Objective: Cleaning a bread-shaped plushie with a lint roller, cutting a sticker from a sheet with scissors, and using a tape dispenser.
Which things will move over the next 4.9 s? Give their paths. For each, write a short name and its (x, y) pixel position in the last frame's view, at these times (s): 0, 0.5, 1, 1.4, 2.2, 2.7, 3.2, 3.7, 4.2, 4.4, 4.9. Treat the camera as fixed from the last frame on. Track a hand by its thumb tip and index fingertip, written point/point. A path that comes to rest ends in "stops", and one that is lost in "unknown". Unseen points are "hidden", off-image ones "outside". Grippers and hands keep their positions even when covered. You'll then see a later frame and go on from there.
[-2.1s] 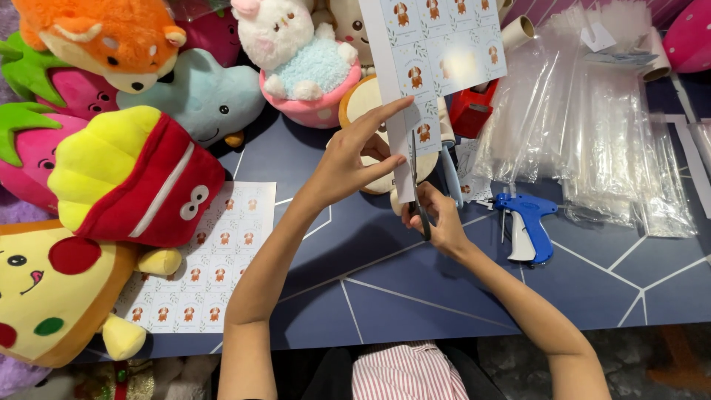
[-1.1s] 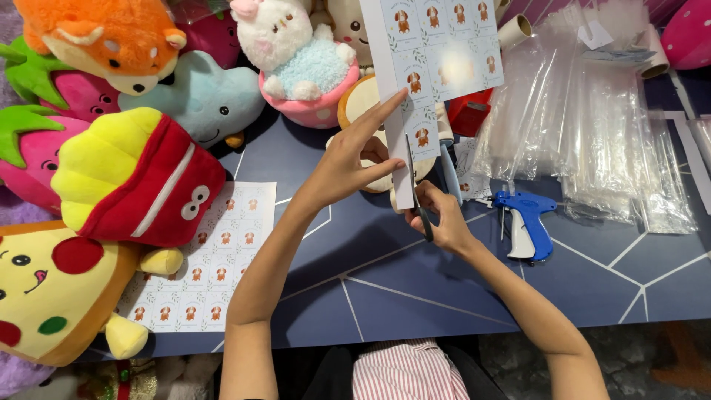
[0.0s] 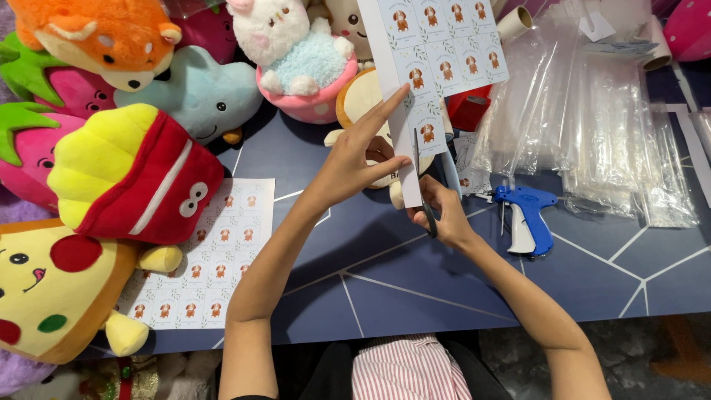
right hand: (409, 215)/(410, 204) (410, 215)/(410, 203) (413, 216)/(413, 204) (413, 217)/(413, 204) (413, 215)/(416, 206) (414, 215)/(418, 208) (412, 217)/(418, 210) (412, 215)/(418, 213) stops

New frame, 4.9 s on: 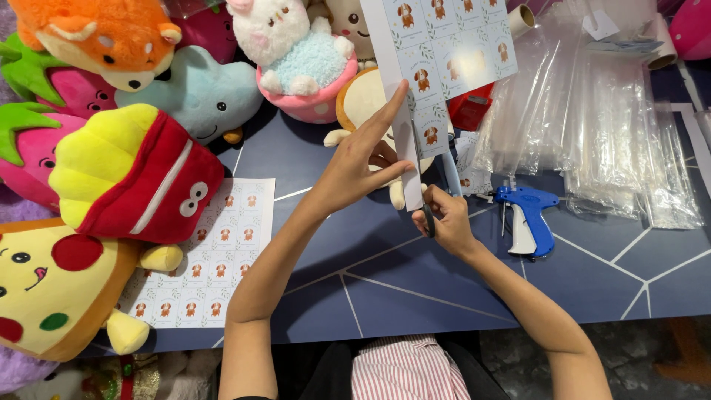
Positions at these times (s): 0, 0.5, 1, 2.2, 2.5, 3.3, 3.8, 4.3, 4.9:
partly cut sticker sheet: (443, 44) (449, 46) (456, 49) (456, 49) (458, 49) (387, 27) (448, 84) (452, 127) (454, 149)
black-handled scissors: (422, 190) (427, 190) (430, 192) (427, 187) (427, 187) (460, 151) (552, 119) (547, 124) (537, 120)
left hand: (414, 163)/(405, 85) (416, 167)/(408, 89) (421, 172)/(415, 94) (420, 172)/(414, 94) (419, 170)/(413, 93) (353, 109)/(336, 58) (387, 147)/(397, 106) (389, 176)/(415, 148) (397, 169)/(409, 134)
right hand: (409, 213)/(422, 218) (413, 217)/(426, 219) (416, 217)/(429, 219) (412, 212)/(428, 218) (412, 211)/(427, 216) (454, 181)/(458, 183) (533, 146)/(510, 138) (499, 137)/(514, 123) (493, 141)/(504, 134)

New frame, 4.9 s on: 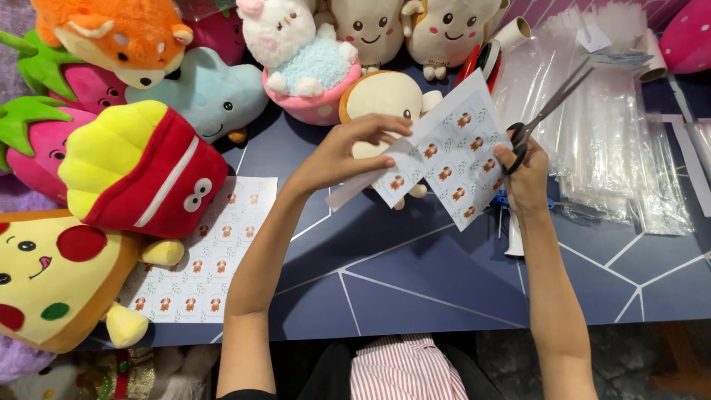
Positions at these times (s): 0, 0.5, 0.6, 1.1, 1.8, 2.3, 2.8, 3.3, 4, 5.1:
partly cut sticker sheet: (453, 150) (470, 124) (466, 126) (450, 139) (424, 126) (440, 139) (431, 127) (424, 124) stops
black-handled scissors: (533, 124) (562, 124) (559, 125) (527, 134) (419, 197) (414, 188) (403, 178) stops
left hand: (398, 165)/(410, 132) (393, 134)/(386, 113) (401, 137)/(380, 102) (396, 133)/(386, 132) (369, 115)/(361, 123) (386, 129)/(377, 138) (377, 130)/(368, 138) (371, 127)/(363, 141) stops
right hand: (491, 144)/(502, 138) (515, 134)/(521, 126) (512, 136)/(519, 126) (483, 145)/(488, 139) (417, 228)/(423, 226) (412, 218)/(411, 221) (399, 208)/(394, 210) (396, 208)/(390, 207) (399, 211)/(392, 210) (397, 209)/(396, 212)

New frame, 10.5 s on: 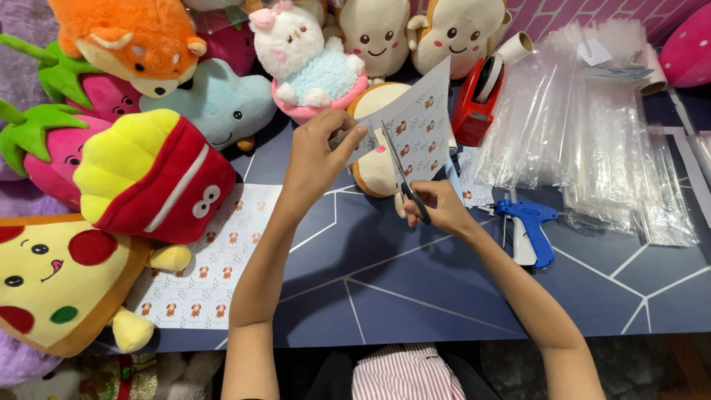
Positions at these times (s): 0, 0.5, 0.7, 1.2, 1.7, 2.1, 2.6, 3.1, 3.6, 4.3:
black-handled scissors: (404, 183) (440, 188) (509, 186) (563, 215) (562, 229) (562, 223) (556, 235) stops
single small dog sticker tag: (358, 146) (355, 138) (351, 139) (350, 143) (354, 146) (356, 146) (351, 146) (344, 146) (327, 145) (356, 228)
left hand: (365, 128)/(356, 137) (357, 119)/(351, 126) (357, 122)/(354, 126) (356, 129)/(350, 130) (358, 134)/(350, 124) (358, 132)/(348, 129) (356, 132)/(348, 130) (350, 135)/(343, 127) (338, 135)/(333, 130) (360, 197)/(353, 186)
right hand: (394, 205)/(409, 217) (438, 220)/(442, 225) (494, 205)/(481, 192) (569, 238)/(579, 236) (567, 246)/(580, 239) (573, 245)/(583, 236) (549, 227)/(555, 220) (436, 165)/(452, 126) (447, 139)/(455, 107) (461, 125)/(459, 98)

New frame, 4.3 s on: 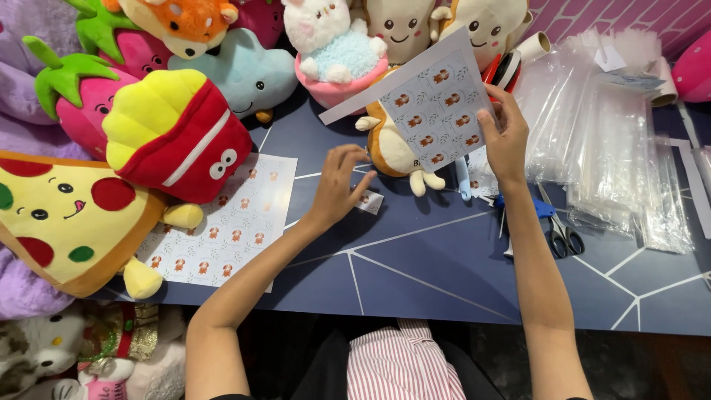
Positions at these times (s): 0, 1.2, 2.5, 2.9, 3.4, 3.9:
partly cut sticker sheet: (435, 106) (292, 169) (283, 140) (292, 139) stops
single small dog sticker tag: (370, 202) (370, 202) (370, 202) (370, 202) (372, 207) (384, 192)
left hand: (374, 172)/(368, 161) (267, 204)/(256, 194) (270, 170)/(254, 168) (309, 159)/(298, 152) (370, 217)/(367, 194) (389, 202)/(387, 192)
right hand: (478, 109)/(480, 81) (316, 199)/(307, 175) (301, 177)/(305, 149) (355, 183)/(347, 148) (456, 179)/(453, 163) (502, 168)/(498, 156)

